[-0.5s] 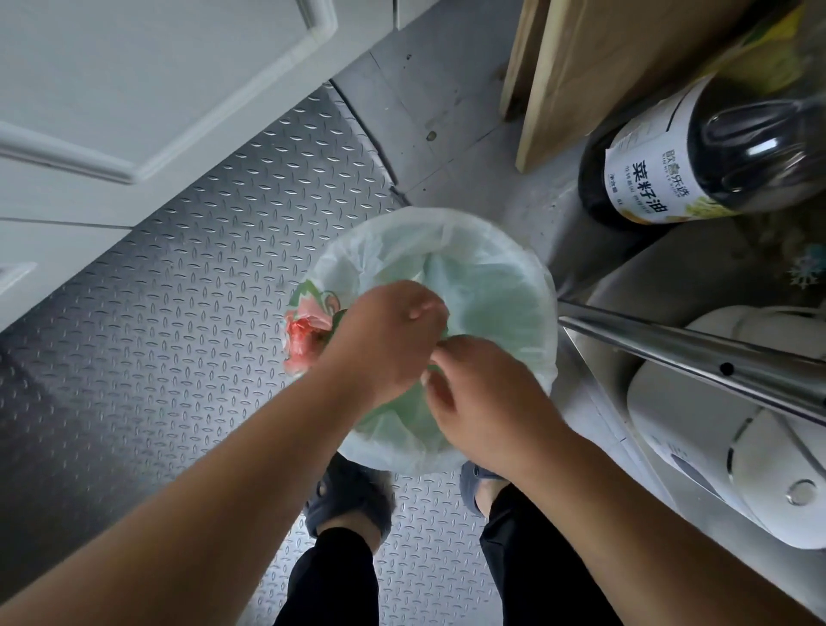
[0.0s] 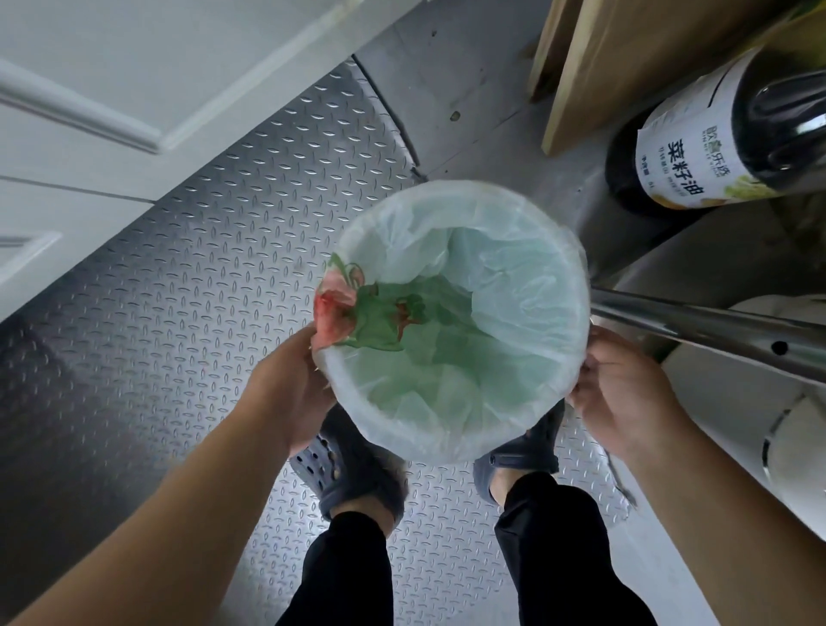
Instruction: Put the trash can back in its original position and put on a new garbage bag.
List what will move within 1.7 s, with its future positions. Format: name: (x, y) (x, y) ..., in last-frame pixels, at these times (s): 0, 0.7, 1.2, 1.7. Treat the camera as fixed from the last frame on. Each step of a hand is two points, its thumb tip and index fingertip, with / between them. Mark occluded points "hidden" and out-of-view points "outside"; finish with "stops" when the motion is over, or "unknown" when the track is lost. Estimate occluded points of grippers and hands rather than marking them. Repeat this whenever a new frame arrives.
left hand: (328, 335)/(354, 333) (359, 419)/(373, 400) (374, 419)/(380, 400) (363, 373)/(385, 359)
right hand: (565, 348)/(548, 332) (523, 425)/(529, 401) (544, 390)/(554, 382) (541, 341)/(519, 325)

